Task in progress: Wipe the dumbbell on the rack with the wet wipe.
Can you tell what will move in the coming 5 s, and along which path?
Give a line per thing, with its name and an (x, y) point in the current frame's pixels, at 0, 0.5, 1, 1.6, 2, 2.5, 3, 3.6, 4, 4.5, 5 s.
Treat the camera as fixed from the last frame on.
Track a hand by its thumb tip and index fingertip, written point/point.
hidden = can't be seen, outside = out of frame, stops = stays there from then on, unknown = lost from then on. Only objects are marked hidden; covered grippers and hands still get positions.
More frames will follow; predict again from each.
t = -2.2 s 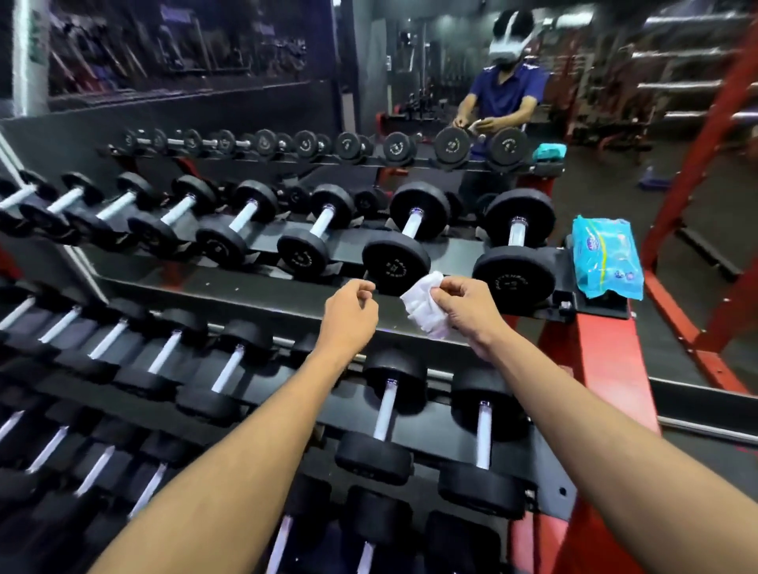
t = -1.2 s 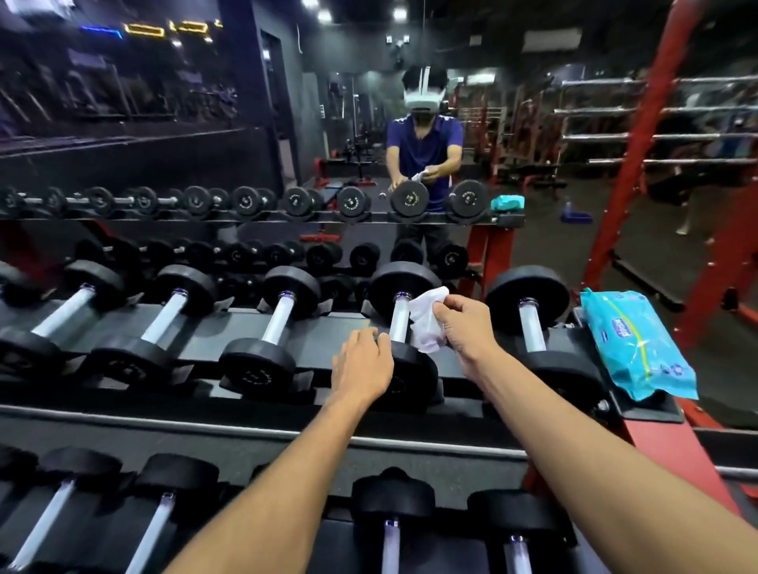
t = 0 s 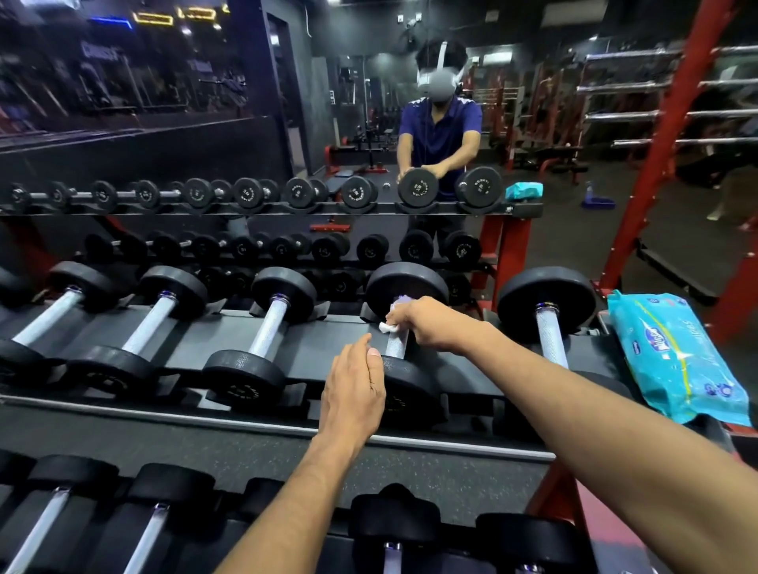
white wet wipe: (390, 325) (390, 317) (392, 313) (390, 325) (408, 323) (408, 318) (414, 329) (414, 331) (395, 330) (388, 331) (397, 309)
right hand: (420, 329)/(394, 336) (409, 320)/(396, 324) (402, 321)/(395, 323) (399, 335)/(398, 336) (405, 322)/(412, 321) (409, 309)/(409, 315) (408, 316)/(413, 322) (415, 314)/(411, 321) (416, 326)/(403, 318) (408, 316)/(385, 323) (406, 324)/(397, 329)

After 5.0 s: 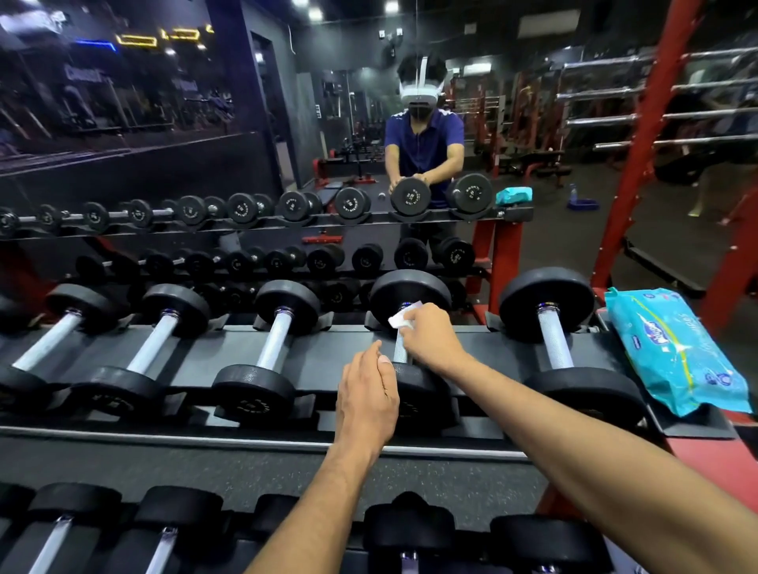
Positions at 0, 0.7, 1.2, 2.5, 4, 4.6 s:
white wet wipe: (403, 316) (396, 336) (392, 350) (398, 332) (356, 424) (281, 403)
left hand: (380, 356)/(375, 339) (383, 356)/(379, 336) (384, 355)/(374, 335) (381, 356)/(372, 337) (261, 464)/(272, 436) (205, 411)/(219, 392)
right hand: (412, 330)/(404, 336) (396, 359)/(406, 364) (398, 340)/(408, 342) (412, 341)/(405, 339) (361, 415)/(358, 413) (284, 393)/(284, 391)

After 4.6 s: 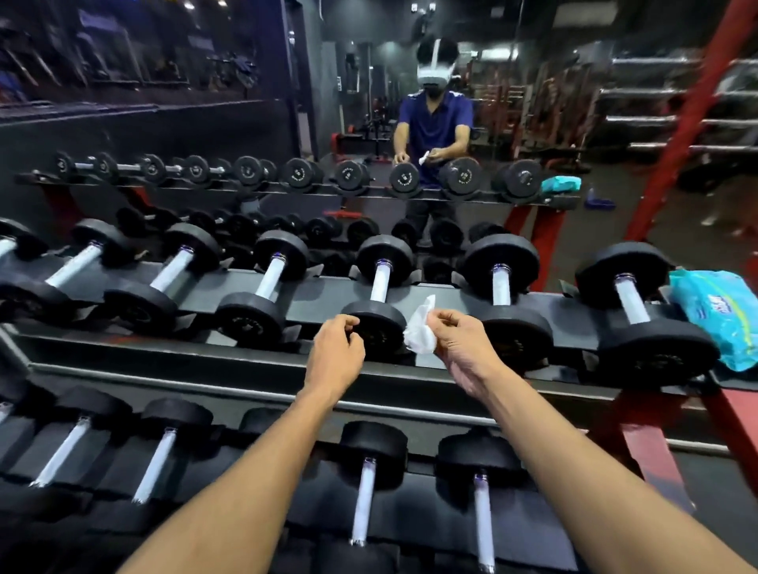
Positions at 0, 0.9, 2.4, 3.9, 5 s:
white wet wipe: (420, 329) (366, 290) (372, 289) (374, 280) (371, 299)
left hand: (352, 332)/(358, 319) (355, 298)/(363, 312) stops
right hand: (425, 320)/(422, 320) (377, 295)/(370, 293) (376, 294)/(376, 296) (384, 288)/(377, 293) (381, 308)/(380, 307)

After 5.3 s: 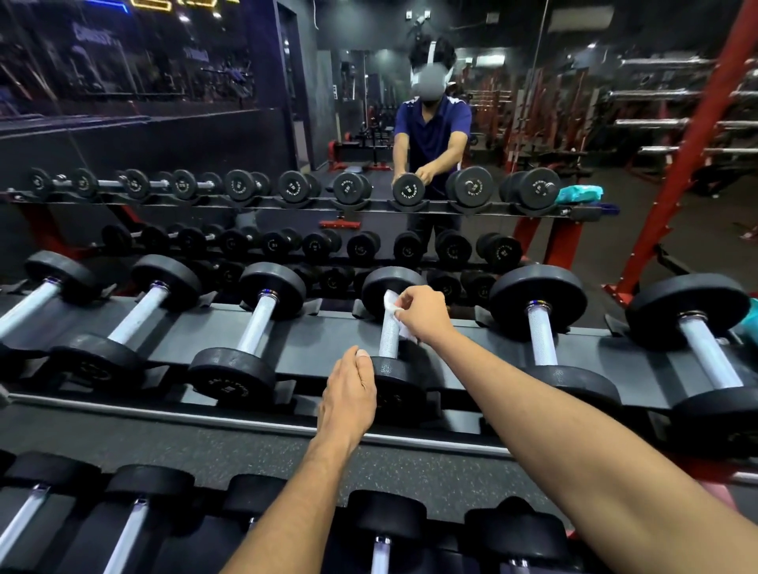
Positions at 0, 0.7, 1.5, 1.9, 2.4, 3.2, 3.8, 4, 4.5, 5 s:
white wet wipe: (397, 311) (405, 337) (382, 330) (374, 331) (375, 352) hidden hidden (380, 341) (381, 328) (383, 312)
left hand: (360, 352)/(368, 372) (360, 351)/(371, 359) (358, 353)/(369, 372) (361, 352)/(370, 374) (361, 352)/(369, 375) (361, 351)/(368, 352) (360, 351)/(356, 342) (360, 351)/(356, 342) (360, 352)/(366, 363) (359, 351)/(369, 366)
right hand: (402, 316)/(398, 315) (405, 340)/(404, 340) (404, 329)/(394, 320) (413, 301)/(383, 327) (401, 319)/(394, 348) (372, 348)/(387, 350) (376, 347)/(385, 351) (398, 335)/(391, 342) (402, 329)/(390, 334) (402, 324)/(387, 324)

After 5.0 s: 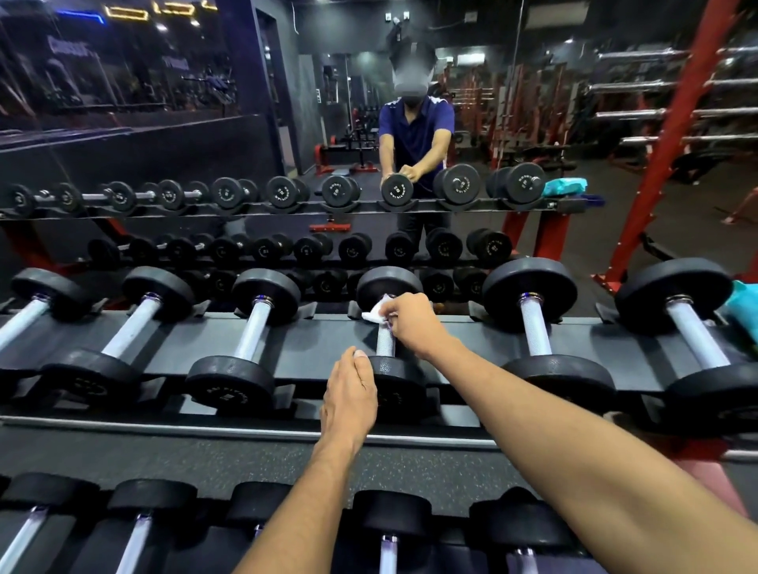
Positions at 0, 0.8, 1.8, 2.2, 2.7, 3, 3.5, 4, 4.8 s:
white wet wipe: (378, 311) (386, 329) (376, 325) (400, 346) (413, 350) (396, 399) (322, 482) (267, 415) (245, 314)
left hand: (357, 351)/(367, 365) (357, 351)/(370, 367) (360, 351)/(364, 351) (359, 351)/(367, 371) (351, 376)/(351, 360) (318, 425)/(336, 416) (204, 517)/(230, 497) (174, 429)/(195, 418) (208, 352)/(221, 355)
right hand: (398, 323)/(383, 323) (397, 334)/(392, 336) (378, 337)/(369, 330) (406, 360)/(402, 355) (433, 370)/(416, 360) (416, 423)/(396, 402) (340, 472)/(319, 486) (283, 414)/(265, 414) (261, 323)/(250, 323)

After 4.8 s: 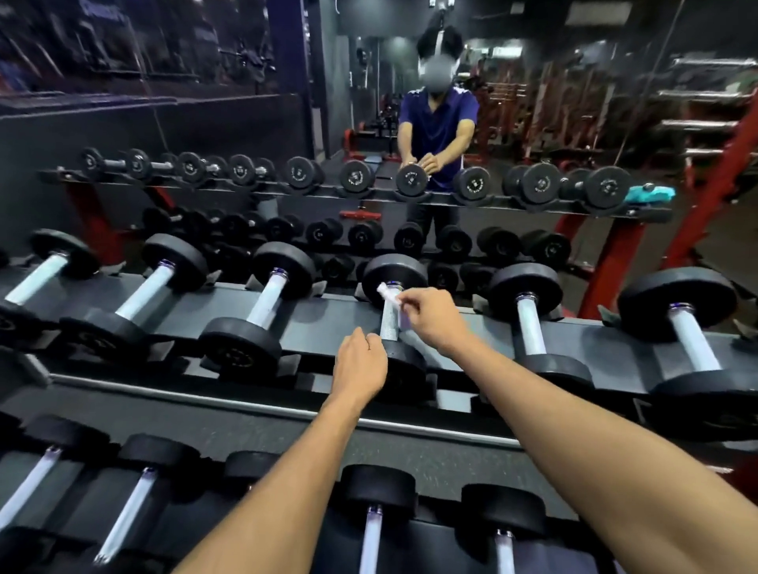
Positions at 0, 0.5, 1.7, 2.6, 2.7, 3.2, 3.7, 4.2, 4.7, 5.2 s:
white wet wipe: (393, 298) (381, 329) (386, 312) (382, 316) (388, 298) (397, 304) (399, 303) (398, 310) (394, 309) (379, 320)
left hand: (367, 334)/(367, 338) (358, 334)/(371, 353) (358, 331)/(360, 322) (360, 331)/(362, 324) (359, 331)/(361, 323) (358, 332)/(361, 326) (358, 333)/(361, 325) (357, 332)/(361, 325) (357, 332)/(362, 327) (358, 332)/(368, 331)
right hand: (410, 309)/(396, 308) (391, 331)/(382, 331) (385, 314)/(391, 320) (394, 325)/(388, 325) (394, 304)/(392, 306) (395, 295)/(399, 297) (400, 294)/(399, 296) (397, 299)/(403, 303) (405, 304)/(408, 304) (405, 321)/(391, 318)

